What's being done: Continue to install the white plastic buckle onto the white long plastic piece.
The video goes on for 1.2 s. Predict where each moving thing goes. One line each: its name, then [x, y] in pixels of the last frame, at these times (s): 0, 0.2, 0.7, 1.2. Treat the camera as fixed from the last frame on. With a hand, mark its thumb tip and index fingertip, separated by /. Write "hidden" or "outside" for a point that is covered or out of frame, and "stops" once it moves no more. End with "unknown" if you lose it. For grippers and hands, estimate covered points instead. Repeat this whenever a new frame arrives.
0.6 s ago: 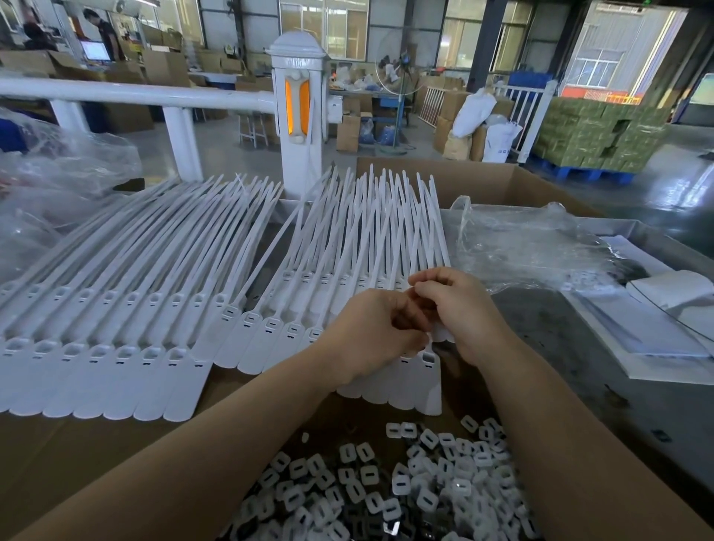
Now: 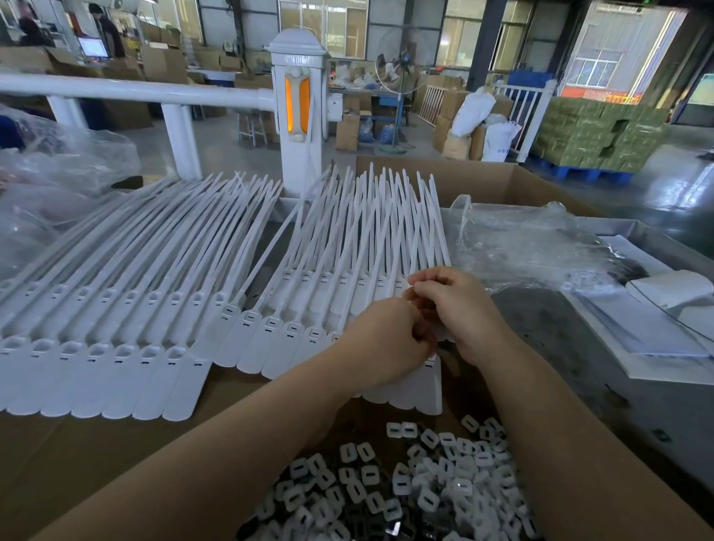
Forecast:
left hand: [429, 336]/[428, 347] [429, 336]/[429, 347] [429, 357]/[448, 352] [420, 362]/[432, 342]
right hand: [419, 286]/[408, 283] [419, 286]/[409, 282] [417, 283]/[407, 283] [462, 247]/[449, 248]

